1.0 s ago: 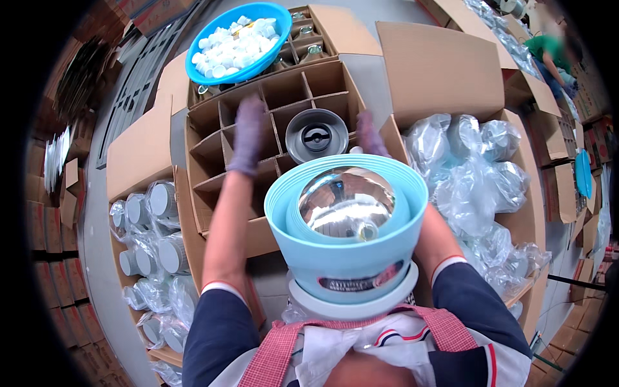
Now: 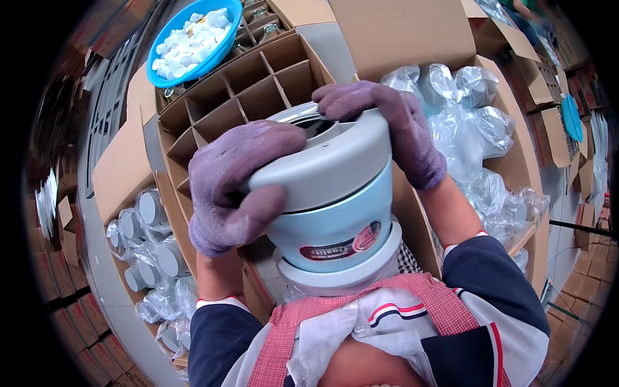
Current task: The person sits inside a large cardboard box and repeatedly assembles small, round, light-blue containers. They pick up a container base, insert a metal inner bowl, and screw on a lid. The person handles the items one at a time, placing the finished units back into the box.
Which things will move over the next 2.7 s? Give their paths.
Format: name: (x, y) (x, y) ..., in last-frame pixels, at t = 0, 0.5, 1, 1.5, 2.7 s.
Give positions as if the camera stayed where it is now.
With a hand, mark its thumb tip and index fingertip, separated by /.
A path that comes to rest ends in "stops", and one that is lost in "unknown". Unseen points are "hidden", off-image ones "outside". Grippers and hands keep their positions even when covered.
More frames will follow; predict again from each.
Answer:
light-blue vacuum flask container: (334, 230) (325, 245) (318, 232) (357, 325) (255, 189)
round grey screw-on lid: (319, 150) (311, 183) (300, 156) (441, 317) (201, 113)
left hand: (278, 200)/(288, 139) (220, 173)/(287, 163) (196, 158)/(255, 114) (466, 349)/(466, 322) (179, 169)/(181, 153)
right hand: (386, 88)/(333, 109) (385, 115)/(357, 155) (384, 81)/(308, 93) (464, 249)/(440, 202) (374, 246)/(361, 218)

